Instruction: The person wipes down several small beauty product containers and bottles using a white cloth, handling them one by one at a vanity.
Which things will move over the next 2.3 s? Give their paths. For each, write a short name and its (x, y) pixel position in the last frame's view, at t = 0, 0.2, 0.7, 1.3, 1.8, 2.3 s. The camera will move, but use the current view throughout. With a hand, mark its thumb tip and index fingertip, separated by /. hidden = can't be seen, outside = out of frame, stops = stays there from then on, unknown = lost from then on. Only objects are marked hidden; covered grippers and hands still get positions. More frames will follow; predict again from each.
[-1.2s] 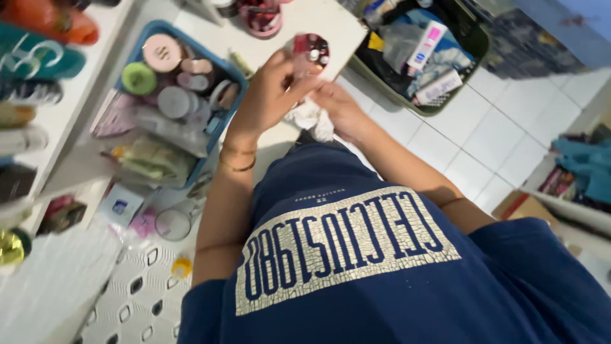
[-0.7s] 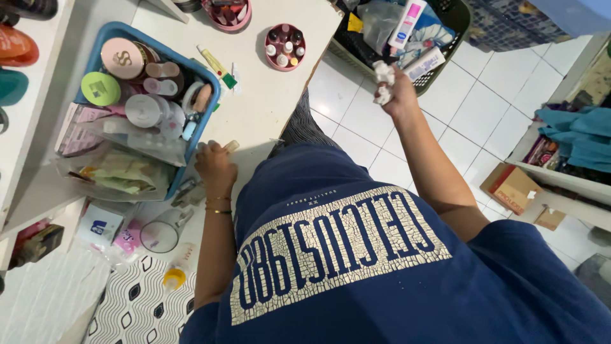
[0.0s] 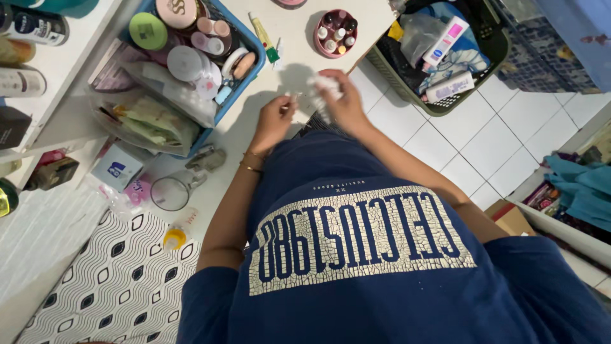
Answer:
crumpled white cloth: (324, 88) (326, 73) (336, 98) (331, 84) (342, 81) (366, 87)
small beige cosmetic tube: (290, 101) (316, 101) (311, 92) (309, 89) (321, 91) (334, 94)
left hand: (294, 106)/(293, 103) (312, 107)/(319, 102) (310, 83)/(311, 79) (324, 101)/(320, 94) (333, 105)/(331, 87) (336, 108)/(328, 88)
right hand: (320, 87)/(320, 75) (326, 61)/(324, 58) (319, 107)/(315, 91) (318, 89)/(311, 76) (335, 86)/(339, 74) (349, 74)/(354, 83)

